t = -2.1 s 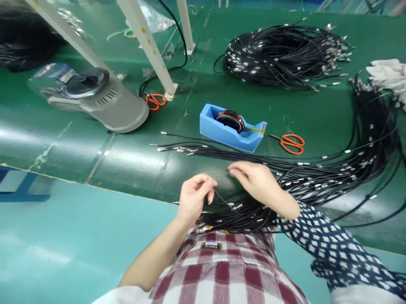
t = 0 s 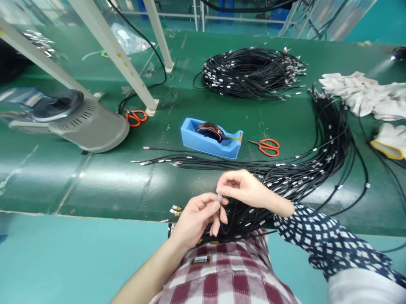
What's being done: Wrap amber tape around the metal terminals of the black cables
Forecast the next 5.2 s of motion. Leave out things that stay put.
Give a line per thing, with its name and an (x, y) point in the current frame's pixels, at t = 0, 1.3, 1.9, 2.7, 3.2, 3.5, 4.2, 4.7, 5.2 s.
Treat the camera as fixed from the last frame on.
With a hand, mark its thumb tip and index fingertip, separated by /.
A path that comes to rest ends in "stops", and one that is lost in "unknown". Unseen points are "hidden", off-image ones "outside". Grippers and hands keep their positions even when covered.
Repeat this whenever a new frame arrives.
black cable with metal terminal: (219, 201) (218, 199) (218, 198) (223, 201) (226, 210) (227, 209) (215, 194) (208, 197) (200, 193)
piece of amber tape: hidden hidden hidden hidden hidden hidden (233, 192) (221, 197) (223, 190)
left hand: (221, 199)/(224, 205) (221, 200)/(221, 206) (221, 199)/(220, 206) (228, 204)/(225, 208) (233, 214)/(227, 215) (234, 215)/(226, 215) (227, 198)/(224, 196) (221, 197)/(217, 204) (213, 193)/(213, 195)
right hand: (218, 186)/(221, 189) (242, 140)/(246, 144) (243, 143)/(246, 144) (241, 143)/(243, 146) (241, 144)/(244, 144) (242, 143)/(242, 146) (237, 186)/(235, 193) (225, 189)/(223, 197) (223, 192)/(227, 195)

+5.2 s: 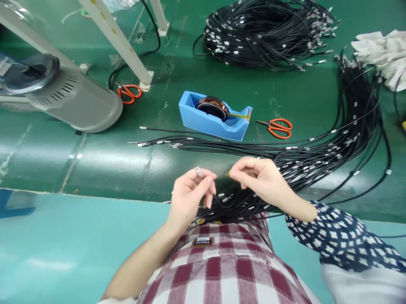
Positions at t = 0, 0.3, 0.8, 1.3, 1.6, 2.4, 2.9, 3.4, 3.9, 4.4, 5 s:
black cable with metal terminal: (202, 177) (215, 178) (219, 180) (219, 182) (219, 184) stops
piece of amber tape: (227, 174) (221, 176) (219, 178) (218, 178) (218, 178) (216, 179) (218, 180) (216, 180) (214, 178) (217, 181) (215, 182)
left hand: (215, 176)/(215, 178) (222, 181)/(216, 165) (223, 183)/(221, 164) (223, 185)/(222, 165) (218, 178)/(221, 167) (223, 185)/(216, 191) (224, 187)/(219, 194) (225, 184)/(216, 186) (219, 182)/(214, 186) (221, 184)/(221, 190) (219, 187)/(214, 192)
right hand: (227, 176)/(231, 180) (222, 177)/(226, 180) (219, 177)/(224, 182) (218, 178)/(223, 182) (216, 181)/(223, 183) (218, 181)/(219, 181) (218, 181)/(222, 183) (216, 182)/(221, 182) (216, 179)/(216, 176) (217, 182)/(220, 181) (214, 171)/(214, 175)

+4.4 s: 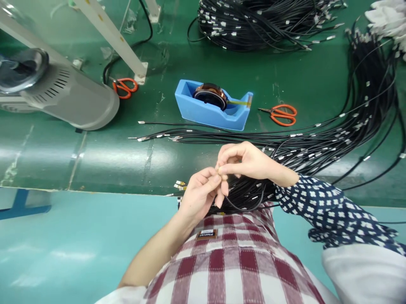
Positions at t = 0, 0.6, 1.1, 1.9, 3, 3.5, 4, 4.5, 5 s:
black cable with metal terminal: (219, 176) (218, 175) (224, 188) hidden hidden hidden hidden hidden hidden
black cable with metal terminal: hidden hidden hidden (213, 167) (213, 171) (214, 169) (215, 170) (217, 170) (210, 160)
left hand: (223, 174)/(224, 181) (221, 177)/(216, 183) (214, 177)/(213, 186) (186, 155)/(198, 150) (217, 174)/(221, 178) (218, 174)/(222, 180) (219, 175)/(222, 179) (221, 177)/(223, 180) (218, 165)/(219, 168)
right hand: (219, 172)/(222, 171) (215, 161)/(216, 166) (228, 145)/(229, 145) (234, 163)/(237, 167) (245, 98)/(250, 106) (254, 100)/(258, 106) (253, 100)/(256, 103) (257, 104)/(256, 107) (242, 144)/(238, 156)

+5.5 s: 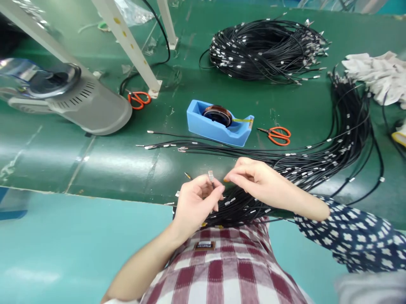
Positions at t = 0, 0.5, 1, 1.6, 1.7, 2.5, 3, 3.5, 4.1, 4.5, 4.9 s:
black cable with metal terminal: (213, 182) (211, 183) (207, 181) (218, 181) (220, 182) (221, 183) (220, 181) (219, 179) (213, 176) (214, 178) (216, 180)
piece of amber tape: (226, 180) (226, 185) (226, 185) (222, 178) (222, 179) (221, 180) (220, 178) (218, 177) (213, 173) (214, 175) (215, 177)
left hand: (223, 186)/(220, 192) (225, 186)/(221, 190) (221, 182)/(217, 188) (222, 184)/(219, 170) (224, 185)/(221, 170) (224, 187)/(224, 171) (224, 183)/(223, 169) (217, 175)/(215, 179) (218, 177)/(211, 182) (219, 179)/(213, 184) (219, 180)/(219, 187)
right hand: (230, 177)/(229, 188) (230, 180)/(229, 191) (230, 170)/(221, 172) (225, 178)/(227, 182) (223, 179)/(225, 184) (222, 178)/(227, 184) (221, 177)/(227, 182) (220, 175)/(224, 181) (227, 161)/(215, 164) (216, 174)/(216, 177) (215, 175)/(217, 177)

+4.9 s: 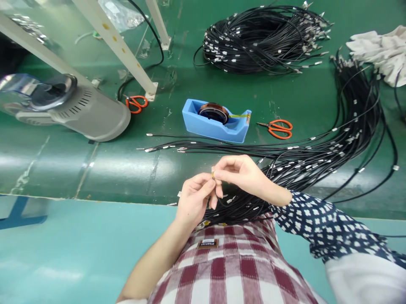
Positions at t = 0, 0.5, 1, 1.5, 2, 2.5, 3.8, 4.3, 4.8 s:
black cable with metal terminal: (214, 178) (215, 179) (216, 181) (213, 182) (215, 182) (208, 194) hidden hidden hidden
black cable with metal terminal: hidden hidden hidden hidden hidden (224, 154) (223, 178) stops
left hand: (217, 179)/(218, 185) (219, 180)/(215, 185) (221, 181)/(224, 186) (217, 183)/(219, 190) (216, 181)/(221, 189) (195, 188)/(189, 202) (231, 182)/(231, 187) (228, 183)/(229, 188) (228, 183)/(229, 189)
right hand: (212, 173)/(215, 175) (214, 175)/(216, 176) (215, 180)/(217, 178) (218, 165)/(216, 170) (214, 170)/(216, 174) (226, 154)/(228, 157) (247, 110)/(246, 116) (243, 115)/(247, 120) (249, 120)/(254, 122)

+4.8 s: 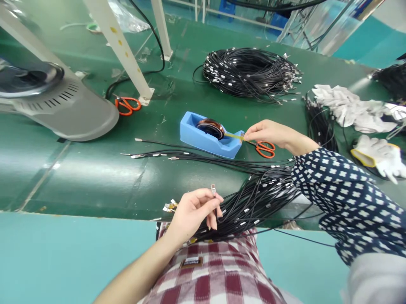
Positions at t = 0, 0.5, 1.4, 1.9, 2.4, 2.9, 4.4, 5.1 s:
black cable with metal terminal: (214, 193) (215, 193) (208, 189) (208, 194) (208, 196) (204, 192) (217, 193) (219, 194)
left hand: (221, 198)/(221, 203) (223, 198)/(222, 203) (222, 194)/(218, 193) (220, 197)/(216, 201) (220, 198)/(217, 202) (221, 194)/(218, 193) (223, 197)/(219, 178) (224, 200)/(223, 180)
right hand: (243, 139)/(246, 141) (243, 140)/(245, 142) (227, 186)/(223, 196) (228, 188)/(224, 197) (227, 191)/(225, 200) (230, 187)/(223, 195) (223, 191)/(224, 195) (223, 192)/(225, 197)

